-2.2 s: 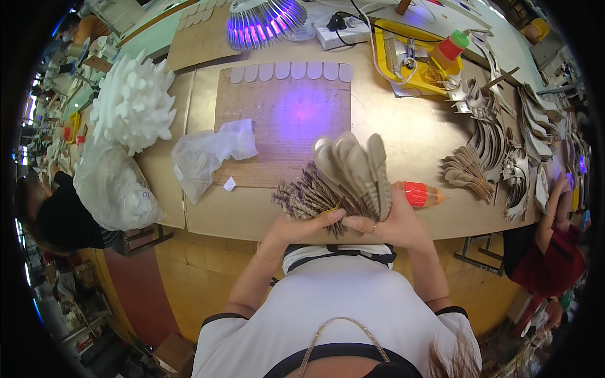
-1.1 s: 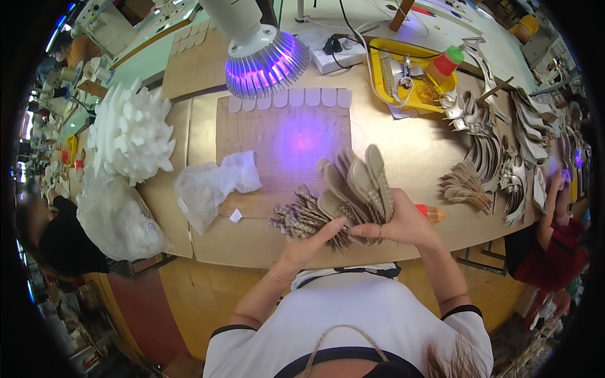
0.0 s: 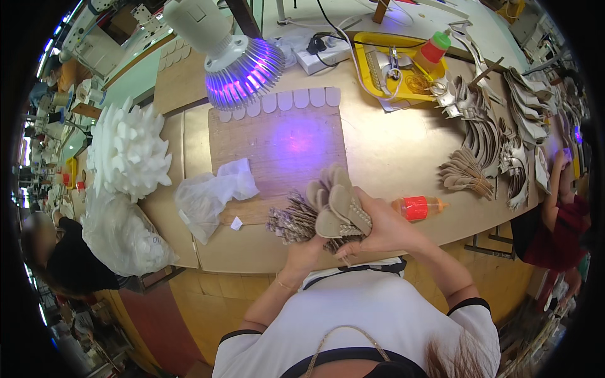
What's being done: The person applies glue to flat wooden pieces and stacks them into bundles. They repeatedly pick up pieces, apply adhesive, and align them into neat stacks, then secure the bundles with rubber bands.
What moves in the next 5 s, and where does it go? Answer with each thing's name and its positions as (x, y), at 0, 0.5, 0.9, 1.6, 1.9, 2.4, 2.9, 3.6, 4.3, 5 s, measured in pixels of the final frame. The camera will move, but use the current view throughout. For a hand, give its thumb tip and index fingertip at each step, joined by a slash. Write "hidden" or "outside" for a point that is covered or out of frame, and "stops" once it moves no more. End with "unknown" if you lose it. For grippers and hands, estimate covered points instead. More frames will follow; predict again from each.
large bundle of flat beige strips: (323, 214) (340, 243) (337, 247) (341, 255) (346, 251) (339, 250) (318, 233) (309, 218) (322, 215) (377, 236)
yellow rubber band: hidden hidden hidden hidden hidden hidden hidden (357, 186) (364, 208) (307, 254)
left hand: (329, 226)/(328, 210) (343, 269)/(348, 245) (344, 281)/(352, 258) (343, 304)/(368, 260) (359, 304)/(387, 252) (348, 295)/(372, 240) (333, 269)/(349, 210) (318, 253)/(339, 199) (326, 256)/(341, 227) (354, 268)/(368, 246)
right hand: (343, 255)/(338, 203) (355, 266)/(338, 232) (358, 269)/(341, 243) (357, 292)/(330, 269) (358, 292)/(330, 275) (368, 269)/(358, 243) (405, 115)/(406, 110) (368, 173)/(359, 154) (358, 222)/(343, 165) (324, 258)/(286, 226)

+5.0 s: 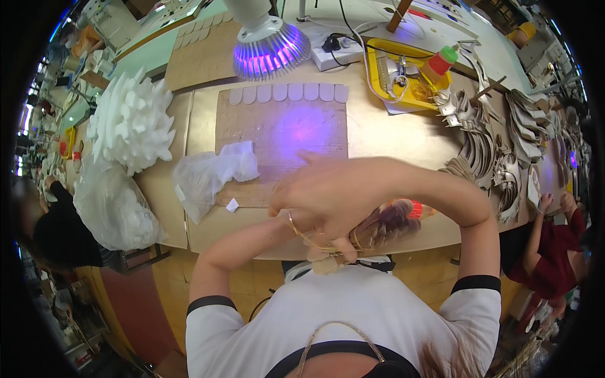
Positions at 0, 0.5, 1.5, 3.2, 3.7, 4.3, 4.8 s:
large bundle of flat beige strips: (371, 232) (275, 195) (320, 200) (381, 189) (365, 188) (360, 186) (358, 191)
yellow rubber band: (304, 236) (313, 204) (320, 220) (370, 203) (369, 204) (356, 198) (359, 201)
left hand: (346, 260)/(361, 241) (281, 252)/(321, 188) (322, 244)/(342, 196) (363, 209)/(354, 181) (354, 198)/(349, 180) (343, 192)/(336, 171) (348, 196)/(343, 172)
right hand: (321, 241)/(286, 208) (366, 129)/(372, 127) (381, 197)/(364, 129) (379, 201)/(378, 171) (352, 207)/(354, 179) stops

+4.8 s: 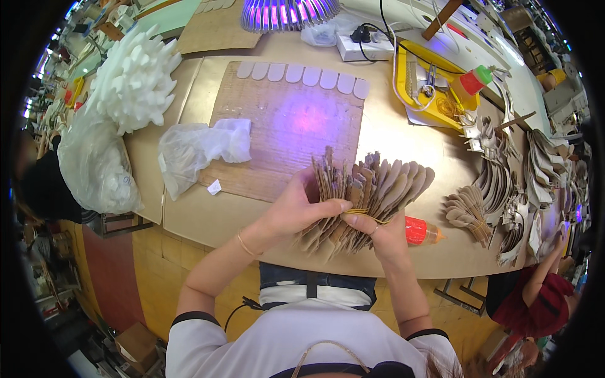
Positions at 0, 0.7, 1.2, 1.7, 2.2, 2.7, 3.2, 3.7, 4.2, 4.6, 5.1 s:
large bundle of flat beige strips: (361, 200) (367, 195) (374, 197) (393, 198) (426, 175) (460, 217) (457, 211) (438, 188) (446, 196) (489, 226) (514, 261)
yellow rubber band: (359, 212) (365, 201) (371, 203) (373, 202) (397, 178) (434, 206) (428, 221) (414, 184) (422, 194) (470, 220) (489, 268)
left hand: (348, 203)/(348, 174) (351, 206)/(349, 171) (348, 200)/(348, 183) (360, 207)/(360, 179) (394, 189)/(393, 151) (398, 207)/(429, 192) (401, 202)/(426, 191) (413, 192)/(403, 184) (412, 197)/(406, 191) (410, 204)/(413, 171) (370, 218)/(374, 203)
right hand: (348, 214)/(358, 184) (359, 212)/(363, 175) (364, 209)/(374, 174) (372, 207)/(375, 177) (401, 186)/(402, 159) (433, 223)/(440, 206) (425, 235)/(430, 228) (435, 191)/(420, 180) (429, 210)/(428, 186) (479, 236)/(474, 216) (496, 276)/(508, 250)

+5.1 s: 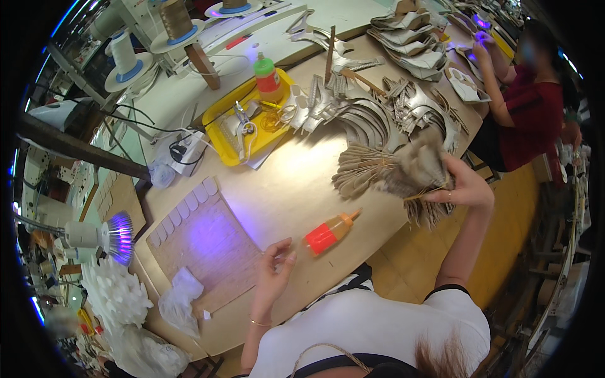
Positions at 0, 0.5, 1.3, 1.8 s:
large bundle of flat beige strips: (420, 181) (368, 181) (272, 279) (272, 279)
yellow rubber band: (416, 197) (374, 185) hidden hidden
left hand: (293, 255)/(289, 241) (287, 261)/(279, 248) unknown
right hand: (428, 197)/(423, 160) (384, 191)/(381, 151) (286, 242)/(271, 216) (266, 264)/(251, 247)

